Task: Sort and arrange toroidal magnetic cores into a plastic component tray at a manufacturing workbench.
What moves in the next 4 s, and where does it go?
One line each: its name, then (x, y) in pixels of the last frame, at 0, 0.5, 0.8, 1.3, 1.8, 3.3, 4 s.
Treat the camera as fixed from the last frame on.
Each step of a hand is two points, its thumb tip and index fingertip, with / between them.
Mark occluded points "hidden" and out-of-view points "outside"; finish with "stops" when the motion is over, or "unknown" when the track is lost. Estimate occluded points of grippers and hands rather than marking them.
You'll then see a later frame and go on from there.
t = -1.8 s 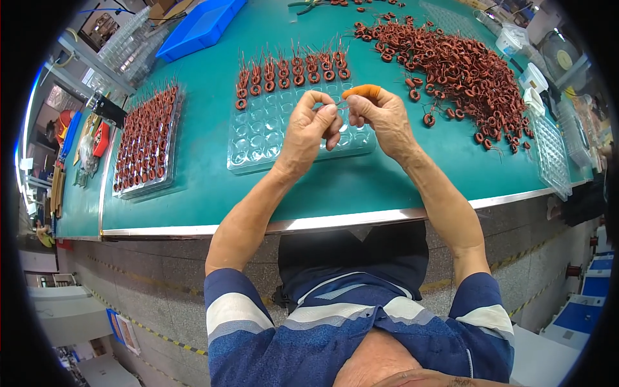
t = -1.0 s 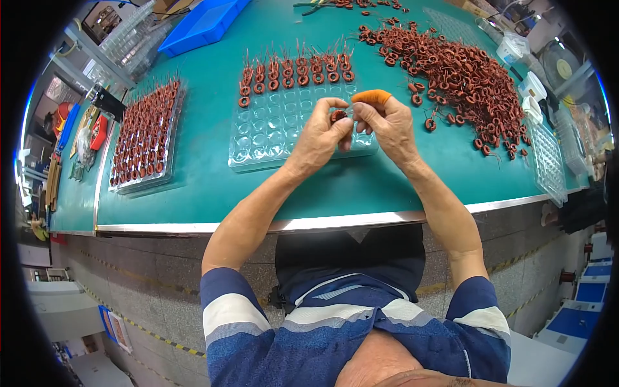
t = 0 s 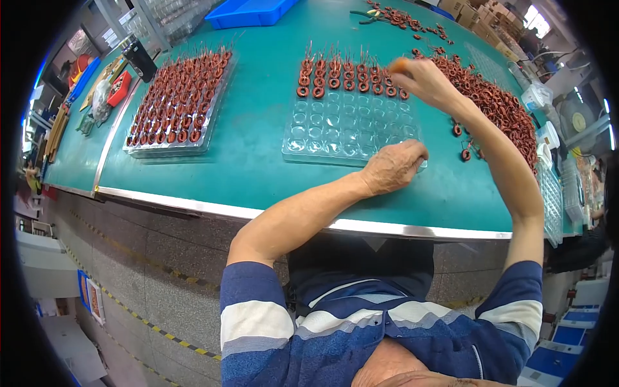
copper-wound toroidal core: (466, 155) (468, 149) (469, 145) (422, 132) (403, 125) (413, 125) (405, 127)
left hand: (421, 161)/(422, 157) (421, 158)/(424, 155) (419, 156)/(421, 151) (420, 131)/(418, 129) (405, 125)/(397, 126) (407, 127)/(408, 117) (413, 127)/(410, 128)
right hand: (395, 79)/(393, 72) (458, 142)/(465, 131) (462, 147)/(466, 134) (428, 129)/(431, 110) (421, 134)/(428, 113) (422, 129)/(427, 128) (423, 120)/(416, 120)

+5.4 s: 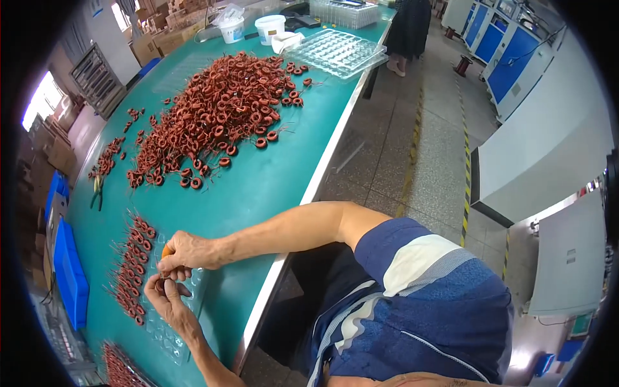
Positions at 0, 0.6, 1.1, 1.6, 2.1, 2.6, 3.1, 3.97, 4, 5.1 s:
copper-wound toroidal core: (161, 284) (163, 287) (171, 288) (169, 299) (158, 292) (171, 283) (181, 283) (172, 286) stops
left hand: (163, 283)/(160, 275) (163, 285)/(164, 279) (161, 284)/(167, 278) (165, 291)/(167, 286) (162, 278)/(162, 277) (179, 276)/(174, 270) (195, 283)/(184, 276) (185, 272)/(175, 269) (185, 272)/(174, 270) (179, 275)/(174, 271)
right hand: (161, 269)/(167, 275) (160, 264)/(164, 270) (167, 282)/(162, 271) (165, 280)/(159, 267) (163, 255)/(173, 252) (172, 262)/(180, 266) (181, 265)/(188, 268) (175, 263)/(181, 265) (174, 263)/(181, 265) (168, 265)/(166, 261)

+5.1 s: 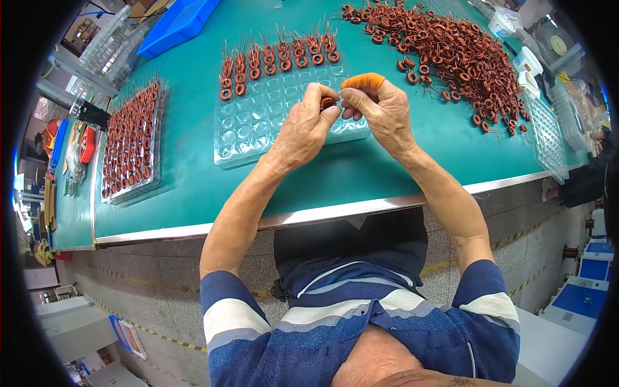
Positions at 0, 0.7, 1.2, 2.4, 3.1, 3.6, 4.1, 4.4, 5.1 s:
copper-wound toroidal core: (328, 104) (320, 98) (323, 100) (328, 96) (255, 83) stops
left hand: (335, 107)/(330, 99) (319, 88)/(326, 89) (331, 96)/(338, 98) (336, 103)/(331, 89) (359, 125)/(364, 114) (355, 122)/(359, 116) (357, 122)/(361, 117) (350, 106)/(352, 100) (338, 98)/(349, 97)
right hand: (345, 91)/(341, 86) (361, 78)/(356, 78) (341, 100)/(347, 101) (353, 84)/(353, 82) (253, 69)/(255, 63) (392, 54)/(394, 47) (401, 76)/(402, 65) (390, 70)/(399, 53) (346, 86)/(345, 81)

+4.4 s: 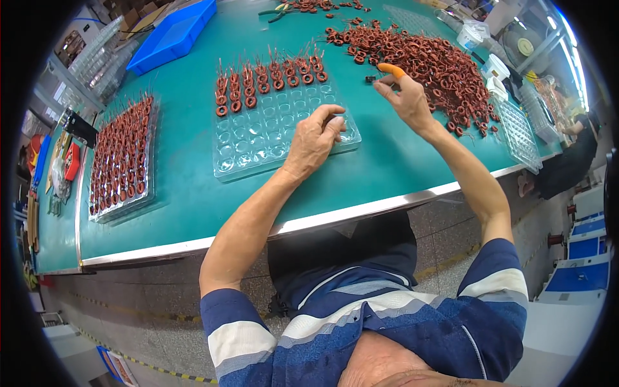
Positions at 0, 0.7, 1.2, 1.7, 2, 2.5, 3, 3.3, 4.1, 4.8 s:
copper-wound toroidal core: (395, 85) hidden hidden hidden hidden (331, 111) (315, 110) (323, 112) (323, 116) (313, 106)
left hand: (342, 120)/(343, 115) (333, 113)/(340, 112) (317, 111)/(326, 113) (314, 116)/(313, 108) (318, 111)/(321, 111) (335, 109)/(339, 108) (324, 108)/(322, 98) (336, 113)/(334, 103) (331, 115)/(336, 115) (322, 105)/(323, 102)
right hand: (376, 87)/(383, 71) (339, 102)/(337, 98) (326, 118)/(333, 116) (325, 130)/(334, 126) (337, 114)/(342, 111) (353, 108)/(355, 106) (354, 95)/(340, 99) (341, 105)/(331, 114) (347, 106)/(342, 106) (357, 96)/(351, 102)

